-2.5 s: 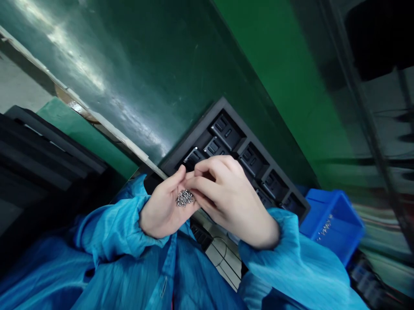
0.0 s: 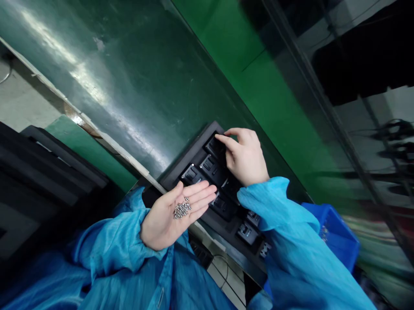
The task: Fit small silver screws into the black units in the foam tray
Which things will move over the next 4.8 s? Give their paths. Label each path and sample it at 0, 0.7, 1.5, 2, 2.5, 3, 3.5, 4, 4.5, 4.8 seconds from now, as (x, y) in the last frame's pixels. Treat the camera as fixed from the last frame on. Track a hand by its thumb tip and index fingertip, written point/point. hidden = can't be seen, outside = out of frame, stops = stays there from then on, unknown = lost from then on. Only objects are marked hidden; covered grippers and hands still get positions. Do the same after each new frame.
pile of small silver screws: (182, 208) (214, 256) (223, 273) (216, 259) (208, 250) (178, 237) (171, 234) (183, 235) (201, 245) (202, 242)
small silver screw: hidden hidden hidden hidden (236, 238) (216, 205) stops
left hand: (183, 180)/(208, 182) (212, 217)/(249, 235) (217, 231)/(260, 262) (213, 223)/(249, 250) (210, 218)/(240, 234) (183, 208)/(206, 218) (176, 206)/(199, 211) (186, 205)/(213, 210) (202, 214)/(224, 237) (202, 212)/(235, 223)
right hand: (230, 145)/(215, 137) (236, 245)/(227, 242) (232, 255)/(228, 258) (228, 248)/(226, 255) (238, 236)/(238, 240) (223, 206)/(218, 207) (219, 211)/(213, 205) (228, 220)/(221, 209) (209, 236)/(204, 231) (214, 236)/(212, 237)

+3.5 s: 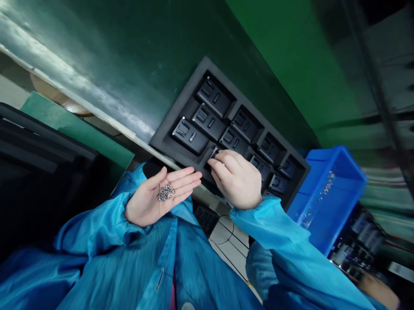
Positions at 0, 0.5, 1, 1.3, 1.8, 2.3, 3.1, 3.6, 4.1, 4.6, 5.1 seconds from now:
pile of small silver screws: (166, 193) (176, 191) (195, 196) (197, 194) (201, 195) (200, 195) (187, 194) (188, 191) (193, 191) (194, 194) (197, 199)
small silver screw: hidden hidden hidden (203, 184) (205, 182) (207, 183) (218, 144) stops
left hand: (167, 166)/(193, 168) (177, 161)/(206, 163) (195, 169)/(217, 182) (196, 167)/(230, 169) (202, 165)/(237, 166) (200, 168)/(234, 170) (189, 165)/(214, 170) (189, 161)/(215, 165) (190, 161)/(221, 162) (191, 163)/(229, 170) (194, 166)/(217, 180)
right hand: (215, 166)/(208, 162) (224, 171)/(216, 161) (203, 187)/(198, 184) (208, 186)/(206, 187) (213, 181)/(213, 186) (218, 182)/(217, 187) (223, 143)/(219, 147) (229, 154)/(219, 146) (211, 188)/(208, 188) (209, 187)/(204, 189) (200, 190)/(200, 192)

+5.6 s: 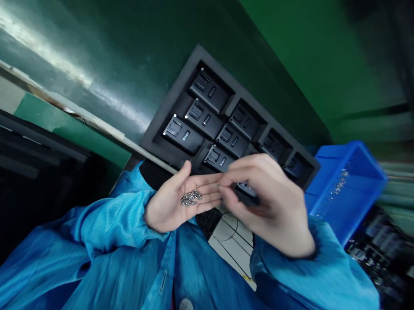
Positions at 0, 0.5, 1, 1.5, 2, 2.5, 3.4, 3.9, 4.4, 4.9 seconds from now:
pile of small silver screws: (191, 198) (187, 196) (184, 196) (183, 193) (181, 192) (183, 192) (182, 186) (180, 183) (179, 182) (183, 187)
small silver screw: (219, 183) (217, 139) stops
left hand: (187, 161)/(229, 179) (186, 160)/(223, 175) (183, 159)/(219, 174) (179, 157)/(216, 165) (174, 156)/(212, 159) (176, 158)/(210, 158) (177, 154)/(209, 156) (175, 151)/(209, 152) (175, 150)/(209, 151) (178, 154)/(214, 154)
right hand: (225, 181)/(224, 186) (225, 139)/(220, 141) (223, 146)/(215, 141) (227, 153)/(214, 140) (213, 189)/(210, 188) (193, 196)/(190, 200) (239, 125)/(237, 126) (233, 120)/(230, 123) (238, 136)/(229, 123) (198, 187)/(195, 188)

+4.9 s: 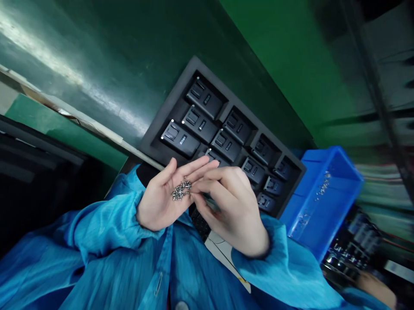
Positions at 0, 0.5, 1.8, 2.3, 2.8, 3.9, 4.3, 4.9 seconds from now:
pile of small silver screws: (181, 189) (180, 192) (176, 183) (172, 186) (173, 183) (187, 186) (185, 186) (180, 181)
small silver screw: hidden (187, 195) (224, 124) (218, 123) (232, 120) hidden hidden hidden
small silver screw: hidden hidden hidden hidden hidden (199, 181) (251, 120) (233, 109)
left hand: (176, 157)/(210, 158) (177, 159)/(207, 159) (174, 153)/(203, 152) (170, 155)/(201, 154) (169, 151)/(201, 150) (184, 154)/(216, 151) (183, 155)/(212, 154) (178, 152)/(209, 149)
right hand: (196, 189)/(193, 191) (193, 193)/(191, 196) (231, 121)/(226, 125) (226, 125)/(217, 125) (240, 139)/(231, 124) (201, 181)/(201, 184) (258, 123)/(256, 124) (237, 107)/(232, 110)

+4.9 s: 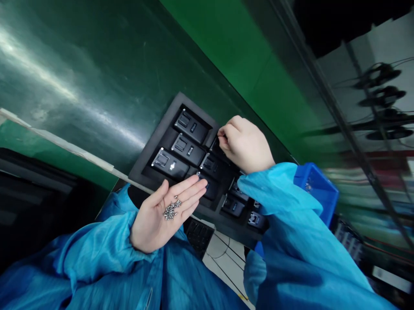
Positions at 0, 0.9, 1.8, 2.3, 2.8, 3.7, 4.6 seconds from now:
pile of small silver screws: (171, 209) (195, 225) (215, 244) (192, 225) (186, 223) (198, 237) (198, 233)
small silver screw: hidden hidden (230, 240) (229, 207) (225, 208) hidden hidden
left hand: (169, 179)/(198, 177) (194, 192)/(221, 191) (222, 215)/(235, 209) (194, 198)/(213, 193) (188, 195)/(207, 190) (199, 205)/(224, 206) (201, 204)/(219, 204)
right hand: (221, 134)/(218, 136) (234, 224)/(232, 226) (234, 240)/(238, 247) (235, 208)/(231, 210) (228, 210)/(225, 208) (217, 233)/(215, 230) (212, 224)/(210, 229)

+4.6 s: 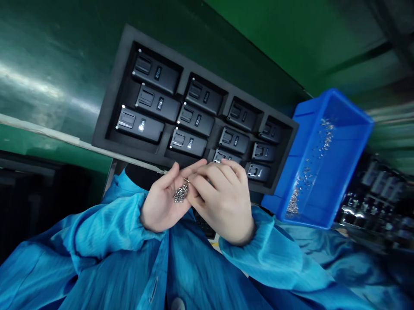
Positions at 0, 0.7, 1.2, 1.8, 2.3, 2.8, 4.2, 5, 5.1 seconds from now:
pile of small silver screws: (181, 192) (173, 190) (169, 191) (174, 193) (176, 192) (178, 194) (173, 197) (179, 189) (181, 189)
small silver screw: (188, 180) (219, 147) (218, 147) (218, 145) (218, 152) (218, 152) (218, 152) hidden hidden
left hand: (178, 163)/(203, 161) (169, 159)/(196, 158) (165, 158)/(197, 157) (170, 160)/(201, 160) (171, 160)/(204, 159) (174, 160)/(205, 157) (188, 176)/(227, 163) (187, 152)/(220, 150) (187, 152)/(223, 150)
right hand: (192, 180)/(191, 185) (223, 146)/(223, 151) (224, 151)/(218, 150) (234, 159)/(218, 145) (229, 169)/(223, 154) (197, 189)/(195, 190) (226, 203)/(227, 188) (202, 192)/(196, 191) (205, 195)/(202, 197)

